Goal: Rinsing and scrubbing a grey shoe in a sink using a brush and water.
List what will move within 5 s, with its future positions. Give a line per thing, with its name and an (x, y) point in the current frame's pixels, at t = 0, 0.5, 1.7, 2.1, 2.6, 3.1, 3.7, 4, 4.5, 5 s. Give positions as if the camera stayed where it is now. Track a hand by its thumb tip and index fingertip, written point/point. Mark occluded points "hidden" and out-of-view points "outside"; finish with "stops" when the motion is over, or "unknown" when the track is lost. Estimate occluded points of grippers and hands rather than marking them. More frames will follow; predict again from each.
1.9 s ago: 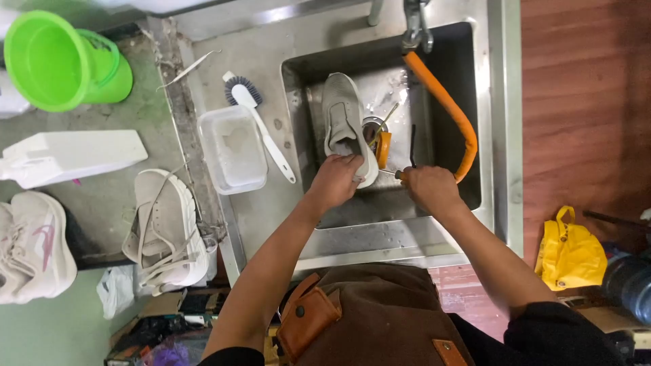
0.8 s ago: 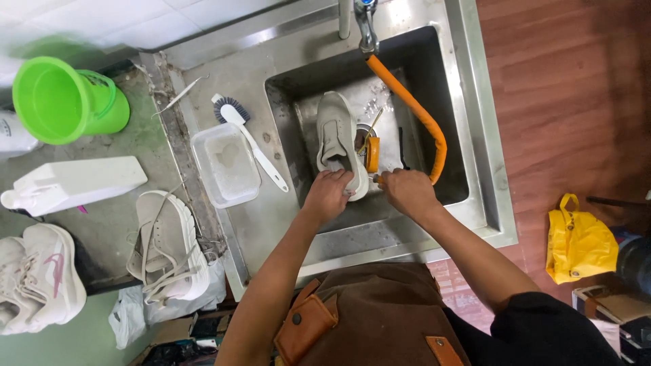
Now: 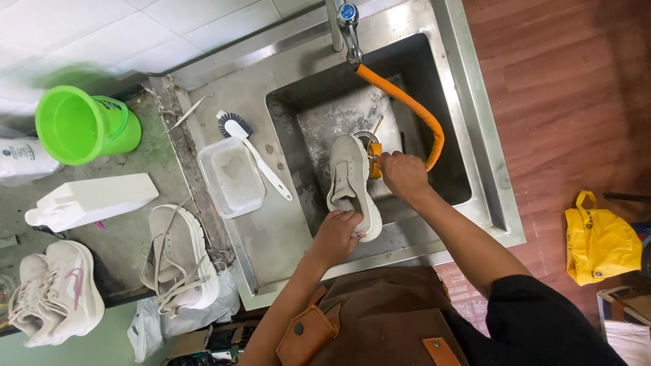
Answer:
grey sneaker: (352, 181) (358, 194) (338, 177) (333, 172) (335, 154) (328, 148) (324, 145) (324, 146) (322, 146) (332, 185)
orange faucet hose: (415, 106) (419, 102) (418, 106) (406, 112) (403, 113) (404, 114) (404, 113) (403, 112) (399, 115) (415, 113)
left hand: (363, 232)/(360, 227) (366, 246)/(362, 238) (341, 181)/(320, 176) (337, 173)/(317, 172) (338, 158)/(319, 157) (329, 149)/(312, 148) (317, 140)/(299, 144) (314, 141)/(297, 145) (298, 141)/(287, 144) (297, 174)/(297, 180)
right hand: (385, 164)/(390, 170) (381, 157)/(387, 157) (384, 171)/(385, 164) (368, 181)/(369, 175) (374, 185)/(379, 182) (377, 189)/(382, 185) (378, 183)/(382, 181) (375, 183)/(381, 182) (386, 186)/(388, 188) (381, 192)/(382, 186)

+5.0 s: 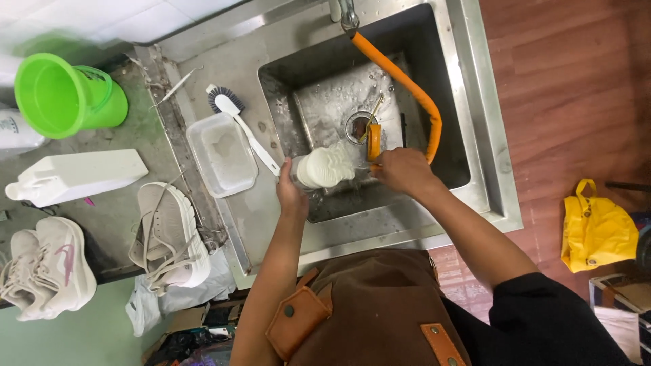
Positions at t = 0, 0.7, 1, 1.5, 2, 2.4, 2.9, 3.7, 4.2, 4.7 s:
grey sneaker: (325, 166) (305, 196) (287, 208) (294, 234) (279, 241) (296, 254) (296, 243) (293, 238) (294, 227) (286, 231)
orange faucet hose: (412, 87) (386, 94) (348, 59) stops
small yellow brush: (373, 110) (373, 110) (373, 110) (373, 110) (373, 110) (384, 119) (368, 127) (361, 102) (355, 127) (237, 137)
left hand: (289, 152)/(290, 160) (252, 201)/(273, 188) (222, 220)/(241, 203) (247, 232)/(270, 225) (242, 267)/(228, 244) (261, 284)/(238, 260) (259, 272)/(246, 257) (259, 268)/(247, 251) (264, 248)/(256, 233) (265, 242)/(257, 223)
right hand: (375, 174)/(378, 167) (383, 159)/(381, 159) (323, 241)/(332, 218) (360, 199)/(362, 189) (390, 159)/(394, 151) (383, 132)/(376, 122) (378, 123)/(378, 117) (361, 96)/(363, 107) (361, 128)/(362, 125) (249, 146)/(254, 150)

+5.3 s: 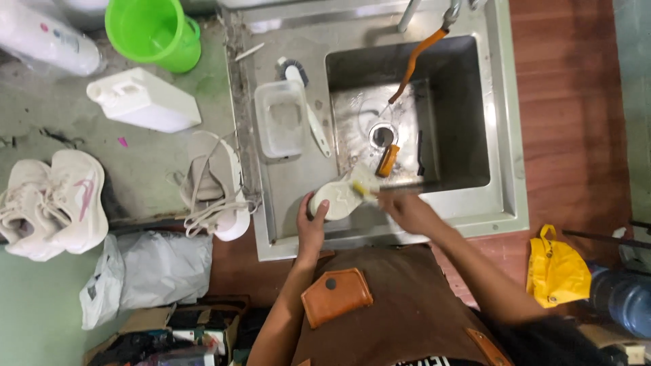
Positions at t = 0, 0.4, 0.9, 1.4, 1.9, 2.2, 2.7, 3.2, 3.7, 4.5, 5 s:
small yellow brush: (366, 192) (368, 199) (374, 205) (371, 195) (371, 196) (374, 200) (363, 186) (366, 197) (354, 184) (357, 193) (370, 207)
right hand: (384, 202)/(380, 209) (384, 207)/(371, 199) (383, 213)/(373, 203) (379, 203)/(370, 195) (380, 204)/(372, 199) (384, 210)/(374, 200) (371, 197)/(362, 187) (373, 211)/(365, 201) (361, 198)/(352, 183) (367, 205)/(355, 192) (382, 220)/(370, 208)

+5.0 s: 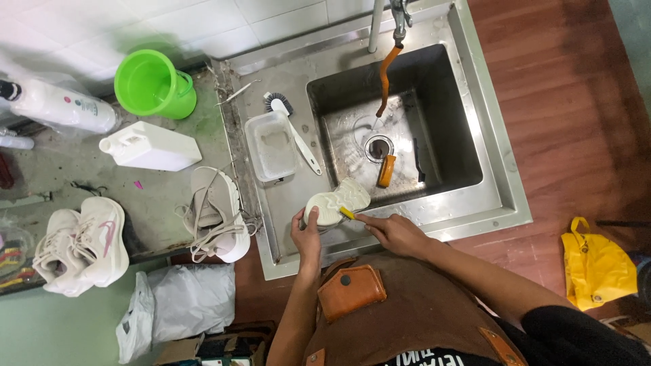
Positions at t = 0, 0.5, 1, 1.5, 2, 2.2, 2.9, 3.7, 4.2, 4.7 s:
small yellow brush: (352, 215) (338, 199) (349, 210) (351, 214) (341, 198) (355, 216) (357, 213) (345, 206) (327, 198) (319, 194)
right hand: (369, 226)/(358, 216) (352, 209)/(340, 197) (363, 221)/(352, 210) (364, 226)/(354, 216) (354, 213)/(344, 203) (369, 225)/(358, 216) (370, 226)/(363, 220) (360, 215)/(347, 205) (343, 207)/(329, 196) (339, 202)/(322, 193)

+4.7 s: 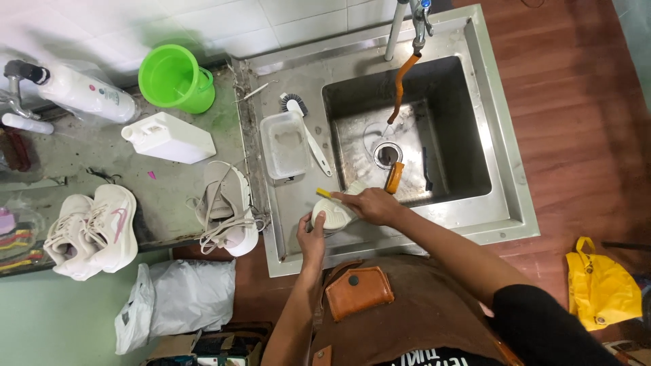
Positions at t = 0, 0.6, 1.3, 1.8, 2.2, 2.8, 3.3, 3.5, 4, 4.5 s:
small yellow brush: (329, 195) (348, 199) (357, 208) (357, 206) (352, 201) (348, 198) (362, 206) (353, 195) (363, 204) (367, 215)
right hand: (349, 204)/(331, 194) (363, 207)/(350, 197) (371, 219)/(359, 208) (369, 216)/(357, 204) (367, 211)/(355, 200) (360, 208)/(349, 198) (376, 214)/(365, 204) (366, 204)/(356, 194) (371, 215)/(367, 208) (377, 223)/(369, 216)

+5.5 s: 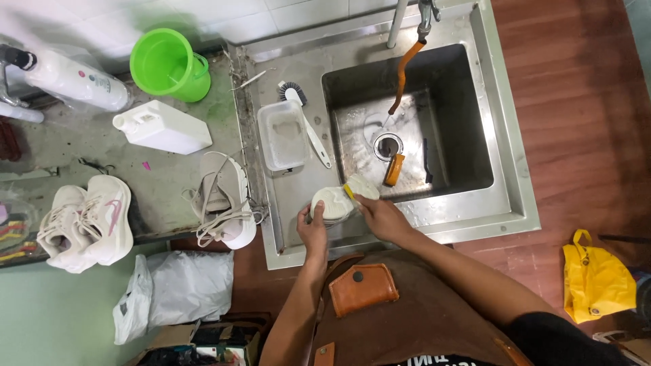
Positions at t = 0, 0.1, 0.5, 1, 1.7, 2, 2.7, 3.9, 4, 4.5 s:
small yellow brush: (352, 195) (357, 211) (359, 213) (358, 204) (366, 213) (363, 210) (369, 196) (350, 181) (345, 193) (345, 185)
left hand: (322, 200)/(313, 202) (320, 200)/(311, 203) (328, 198)/(319, 201) (339, 202)/(325, 203) (341, 201)/(325, 203) (341, 200)/(326, 203) (309, 195)/(307, 199) stops
right hand: (362, 208)/(354, 196) (367, 225)/(356, 213) (369, 227)/(360, 216) (369, 220)/(361, 208) (380, 230)/(369, 219) (375, 227)/(366, 216) (362, 184)/(380, 192) (335, 175)/(354, 183) (329, 187)/(347, 189) (330, 178)/(348, 185)

